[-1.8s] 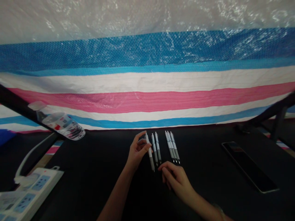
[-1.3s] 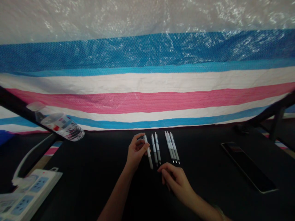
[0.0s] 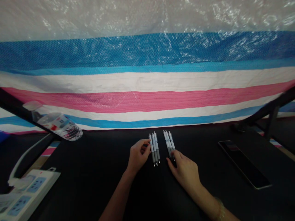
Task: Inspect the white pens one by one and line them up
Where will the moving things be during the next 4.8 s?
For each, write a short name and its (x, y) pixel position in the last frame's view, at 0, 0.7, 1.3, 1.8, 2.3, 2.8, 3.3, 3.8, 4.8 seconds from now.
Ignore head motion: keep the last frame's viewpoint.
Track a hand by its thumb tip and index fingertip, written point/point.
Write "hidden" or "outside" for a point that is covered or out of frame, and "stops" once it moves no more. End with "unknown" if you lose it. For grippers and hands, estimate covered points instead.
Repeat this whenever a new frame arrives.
white pen with grey grip: (168, 145) (159, 151) (148, 167) (150, 163) (150, 164) (150, 163) (150, 163) (146, 159) (149, 165)
left hand: (150, 146)/(152, 141) (147, 142)/(146, 138) (149, 153)/(149, 154) (148, 151)/(149, 150) (148, 149)/(149, 148) (148, 150)/(150, 148) (148, 149)/(150, 148) (140, 141)/(142, 139) (149, 154)/(147, 153)
right hand: (170, 158)/(171, 158) (165, 167)/(167, 173) (153, 178)/(149, 193) (157, 172)/(149, 183) (155, 177)/(152, 181) (155, 178)/(152, 182) (156, 179)/(151, 181) (154, 195)/(155, 191) (154, 191)/(156, 188)

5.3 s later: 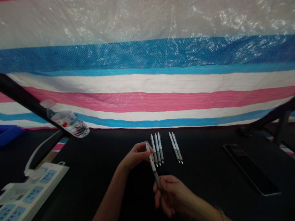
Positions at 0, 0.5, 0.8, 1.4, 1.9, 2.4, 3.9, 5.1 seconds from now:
white pen with grey grip: (153, 166) (153, 165) (152, 163) (153, 163) (153, 163) (154, 158) (150, 153) (152, 151)
left hand: (152, 154)/(152, 153) (151, 153)/(151, 151) (151, 152)/(151, 151) (151, 152)/(151, 150) (151, 152)/(152, 151) (153, 146)/(153, 139) (149, 141)/(144, 135) (150, 142)/(148, 134)
right hand: (159, 178)/(153, 189) (160, 174)/(153, 184) (158, 179)/(159, 183) (157, 185)/(158, 184) (157, 185)/(159, 186) (159, 179)/(157, 179) (157, 192)/(156, 195) (156, 192)/(156, 195)

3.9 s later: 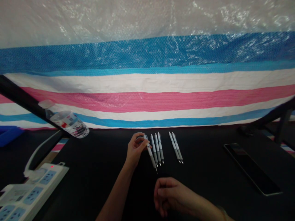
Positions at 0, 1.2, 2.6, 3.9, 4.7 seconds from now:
white pen with grey grip: (174, 147) (174, 147) (175, 151) (165, 183) (164, 186)
left hand: (148, 141)/(144, 135) (150, 142)/(148, 134) (150, 146)/(151, 142) (151, 176)/(151, 173) (154, 185)/(150, 187)
right hand: (157, 193)/(156, 196) (156, 193)/(156, 195) (176, 156)/(179, 159) (178, 172)/(181, 191) (175, 176)/(175, 188)

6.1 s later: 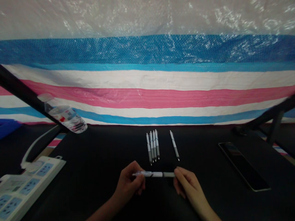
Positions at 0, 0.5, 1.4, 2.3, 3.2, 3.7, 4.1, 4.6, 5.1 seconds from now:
white pen with grey grip: (156, 174) (156, 172) (157, 173) (154, 173) (154, 174) (150, 169) (146, 171) (146, 171) (145, 169)
left hand: (145, 173)/(143, 177) (142, 170)/(140, 175) (142, 170)/(141, 174) (141, 169)/(141, 173) (142, 168)/(142, 172) (146, 167)/(147, 165) (147, 164)/(141, 145) (146, 162)/(141, 149) (145, 161)/(139, 147)
right hand: (174, 170)/(176, 187) (175, 172)/(175, 174) (176, 176)/(176, 176) (174, 175)/(169, 182) (169, 180)/(171, 192) (160, 185)/(160, 189) (161, 185)/(156, 179) (160, 185)/(156, 181) (161, 184)/(156, 182)

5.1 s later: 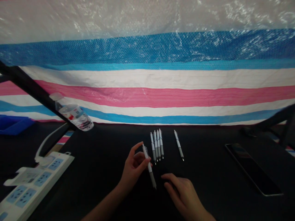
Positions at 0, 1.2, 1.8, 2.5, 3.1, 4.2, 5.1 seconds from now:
white pen with grey grip: (150, 168) (150, 149) stops
white pen with grey grip: (179, 145) (179, 145) (180, 146) (182, 147) (163, 171) (159, 172) (160, 171)
left hand: (150, 159)/(143, 145) (150, 142)/(147, 131) (152, 165)/(153, 154) (153, 169)/(153, 158) (155, 172)/(152, 166) (150, 170)/(148, 173) (148, 170)/(147, 171)
right hand: (165, 183)/(161, 181) (167, 179)/(162, 178) (184, 161)/(184, 157) (189, 155)/(189, 158) (180, 163)/(181, 181) (176, 169)/(174, 185) (177, 170)/(178, 179)

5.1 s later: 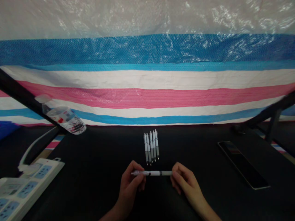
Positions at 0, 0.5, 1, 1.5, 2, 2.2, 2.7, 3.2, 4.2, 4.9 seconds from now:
white pen with grey grip: (155, 173) (155, 170) (156, 167) (155, 171) (154, 171) (153, 173) (154, 173) (153, 172) (148, 171) (144, 165)
left hand: (143, 172)/(142, 174) (139, 168)/(138, 171) (137, 166)/(136, 168) (145, 170)/(143, 172) (144, 170)/(142, 173) (144, 170)/(142, 172) (144, 170)/(142, 172) (146, 168)/(145, 170) (148, 164)/(143, 150) (143, 159)/(135, 145)
right hand: (173, 170)/(173, 179) (177, 169)/(178, 171) (183, 167)/(183, 169) (172, 174)/(171, 173) (171, 173)/(166, 172) (170, 174)/(169, 181) (169, 176)/(166, 182) (167, 178)/(169, 187) (161, 191)/(155, 183) (161, 188)/(156, 183)

